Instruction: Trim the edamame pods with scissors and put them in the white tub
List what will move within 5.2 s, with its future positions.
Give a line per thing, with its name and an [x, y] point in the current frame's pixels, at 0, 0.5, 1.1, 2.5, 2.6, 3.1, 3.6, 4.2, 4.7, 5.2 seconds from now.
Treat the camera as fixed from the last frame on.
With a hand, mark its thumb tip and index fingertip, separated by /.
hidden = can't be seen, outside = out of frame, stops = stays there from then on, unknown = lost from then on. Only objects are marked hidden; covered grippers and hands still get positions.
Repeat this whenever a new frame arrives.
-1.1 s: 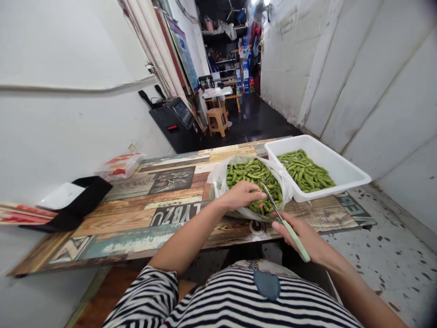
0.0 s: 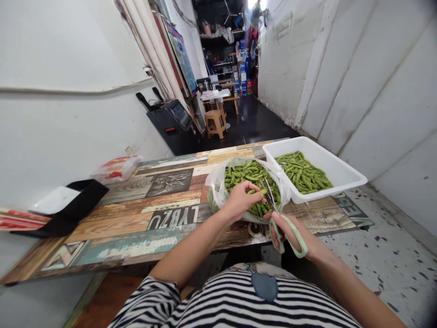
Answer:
green edamame pod: hidden hidden hidden [264, 192] [257, 186] hidden hidden hidden hidden hidden
green edamame pod: hidden hidden hidden hidden hidden hidden [265, 192] [265, 188] [255, 181] hidden
left hand: [266, 195]/[258, 190] [289, 150]/[288, 145] [255, 196]/[254, 194] [268, 191]/[258, 192] [259, 184]/[250, 184] [255, 181]/[254, 181] [266, 192]/[265, 196] [265, 186]/[261, 190] [254, 176]/[254, 180] [261, 192]/[266, 193]
right hand: [270, 213]/[271, 231] [278, 218]/[268, 227] [284, 219]/[270, 219] [272, 211]/[264, 221] [273, 209]/[266, 219] [277, 213]/[269, 220] [273, 211]/[267, 220] [275, 210]/[264, 219] [277, 207]/[271, 217] [283, 209]/[273, 217]

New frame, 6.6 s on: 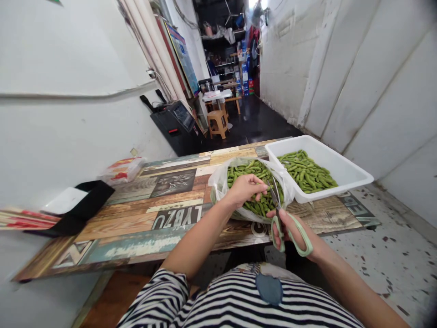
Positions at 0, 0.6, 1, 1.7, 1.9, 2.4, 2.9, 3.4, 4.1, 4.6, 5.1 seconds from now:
green-handled scissors: [281, 216] [287, 215] [285, 217] [283, 219] [285, 217] [282, 216] [281, 223] [288, 226] [285, 220] [282, 219] [293, 216]
green edamame pod: hidden hidden hidden [265, 194] [262, 192] [267, 188] [309, 152] hidden hidden hidden hidden
left hand: [269, 186]/[263, 187] [259, 183]/[259, 182] [264, 193]/[259, 194] [266, 196]/[265, 199] [263, 194]/[261, 197] [267, 189]/[262, 189] [300, 148]/[290, 139] [266, 191]/[270, 190] [266, 194]/[264, 194] [268, 190]/[264, 191] [271, 190]/[272, 184]
right hand: [278, 210]/[268, 217] [283, 206]/[274, 214] [281, 209]/[273, 217] [274, 213]/[279, 230] [273, 215]/[281, 228] [276, 210]/[268, 219] [279, 217]/[271, 228] [284, 219]/[281, 232] [273, 213]/[277, 225] [273, 214]/[274, 229] [288, 211]/[281, 216]

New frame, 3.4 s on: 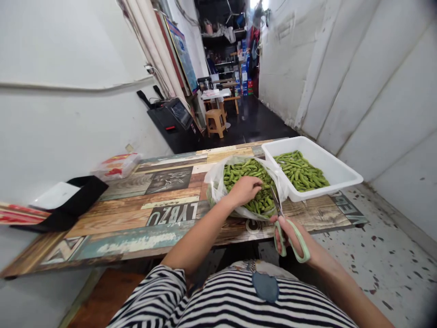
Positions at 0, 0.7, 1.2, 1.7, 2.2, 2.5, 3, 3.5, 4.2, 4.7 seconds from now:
green-handled scissors: [282, 222] [279, 217] [276, 216] [286, 213] [279, 215] [280, 213] [278, 212] [279, 213] [298, 227] [288, 223]
green edamame pod: hidden hidden hidden hidden [261, 185] [261, 181] [257, 175] [265, 184] hidden hidden
left hand: [261, 189]/[266, 189] [261, 192]/[260, 192] [264, 188]/[259, 189] [267, 188]/[268, 183] [264, 188]/[261, 187] [262, 185]/[262, 183] [260, 175]/[255, 178] [263, 183]/[257, 184] [279, 199]/[274, 191] [264, 187]/[264, 187]
right hand: [278, 216]/[275, 229] [268, 210]/[271, 222] [268, 210]/[268, 225] [282, 208]/[275, 213] [269, 211]/[266, 217] [270, 211]/[266, 212] [270, 206]/[268, 215] [272, 203]/[268, 216] [294, 221]/[284, 224] [283, 214]/[276, 219]

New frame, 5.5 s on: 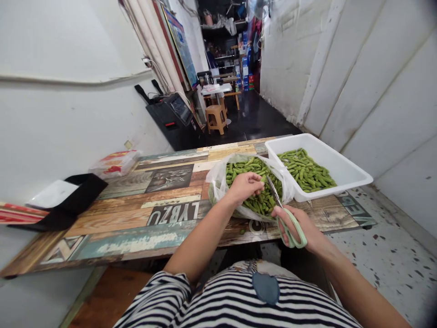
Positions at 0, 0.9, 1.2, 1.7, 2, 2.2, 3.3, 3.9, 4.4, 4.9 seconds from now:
green-handled scissors: [283, 212] [278, 213] [278, 214] [284, 218] [285, 222] [284, 226] [295, 222] [284, 218] [286, 215] [279, 218]
green edamame pod: [263, 181] [265, 187] [258, 193] hidden hidden hidden hidden hidden hidden hidden
green edamame pod: [242, 231] hidden hidden hidden [240, 230] [261, 217] hidden hidden hidden hidden
green edamame pod: hidden hidden hidden hidden hidden hidden hidden [265, 190] [255, 183] [264, 192]
left hand: [263, 184]/[262, 182] [265, 185]/[259, 185] [258, 190]/[252, 190] [245, 233]/[243, 232] [245, 229]/[244, 237] [257, 204]/[254, 217] unknown
right hand: [273, 206]/[274, 218] [268, 208]/[267, 219] [269, 209]/[268, 219] [280, 213]/[273, 222] [279, 220]/[275, 231] [276, 229]/[270, 233] [292, 214]/[282, 220] [275, 216]/[278, 230] [276, 211]/[275, 221] [267, 216]/[274, 230]

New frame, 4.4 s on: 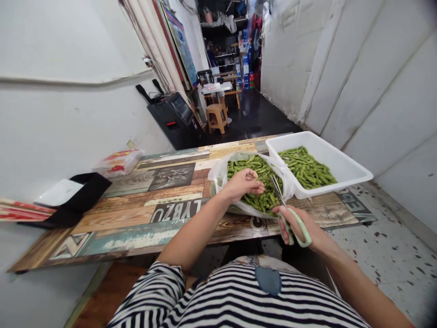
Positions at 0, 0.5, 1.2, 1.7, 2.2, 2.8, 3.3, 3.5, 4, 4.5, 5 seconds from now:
green-handled scissors: [286, 211] [279, 214] [297, 214] [291, 213] [282, 208] [280, 209] [281, 220] [298, 222] [302, 222] [300, 219] [292, 219]
green edamame pod: [256, 180] [264, 189] hidden hidden hidden hidden hidden hidden hidden hidden hidden
green edamame pod: hidden hidden hidden [261, 171] [263, 181] [266, 181] [290, 150] [297, 157] hidden hidden hidden
left hand: [264, 183]/[258, 180] [271, 188]/[260, 188] [276, 187]/[278, 186] [268, 176]/[266, 176] [264, 184]/[261, 185] [265, 178]/[259, 180] [289, 153]/[292, 152] [291, 164]/[299, 159] [274, 186]/[270, 188] [277, 193]/[281, 193] [274, 182]/[271, 182]
right hand: [277, 207]/[276, 217] [268, 212]/[275, 225] [294, 207]/[283, 213] [285, 207]/[281, 217] [270, 209]/[278, 218] [275, 202]/[268, 211] [278, 212]/[270, 222] [295, 216]/[285, 223] [299, 216]/[285, 219] [297, 214]/[285, 218] [288, 212]/[280, 220]

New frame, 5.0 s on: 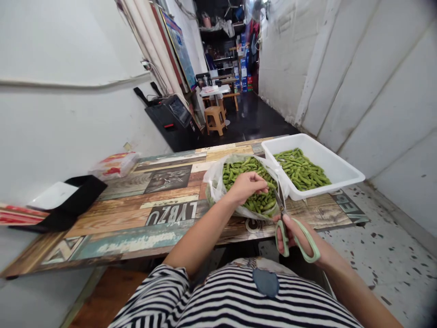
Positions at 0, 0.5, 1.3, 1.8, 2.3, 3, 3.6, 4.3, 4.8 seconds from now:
green-handled scissors: [285, 220] [277, 215] [281, 216] [289, 214] [288, 216] [282, 216] [279, 214] [281, 216] [282, 218]
green edamame pod: [269, 185] [261, 186] [255, 190] hidden hidden hidden hidden hidden hidden
green edamame pod: hidden hidden hidden hidden [264, 190] [264, 182] [255, 175] [263, 161] hidden
left hand: [268, 184]/[266, 184] [261, 185]/[256, 185] [258, 190]/[255, 192] [260, 195]/[264, 195] [267, 190]/[263, 191] [262, 179]/[259, 182] [259, 179]/[261, 173] [273, 166]/[270, 169] [243, 188]/[241, 186]
right hand: [281, 213]/[274, 222] [270, 207]/[267, 217] [272, 213]/[275, 225] [285, 210]/[278, 218] [283, 211]/[283, 227] [275, 212]/[277, 230] [270, 209]/[269, 220] [273, 212]/[271, 221] [277, 213]/[271, 222]

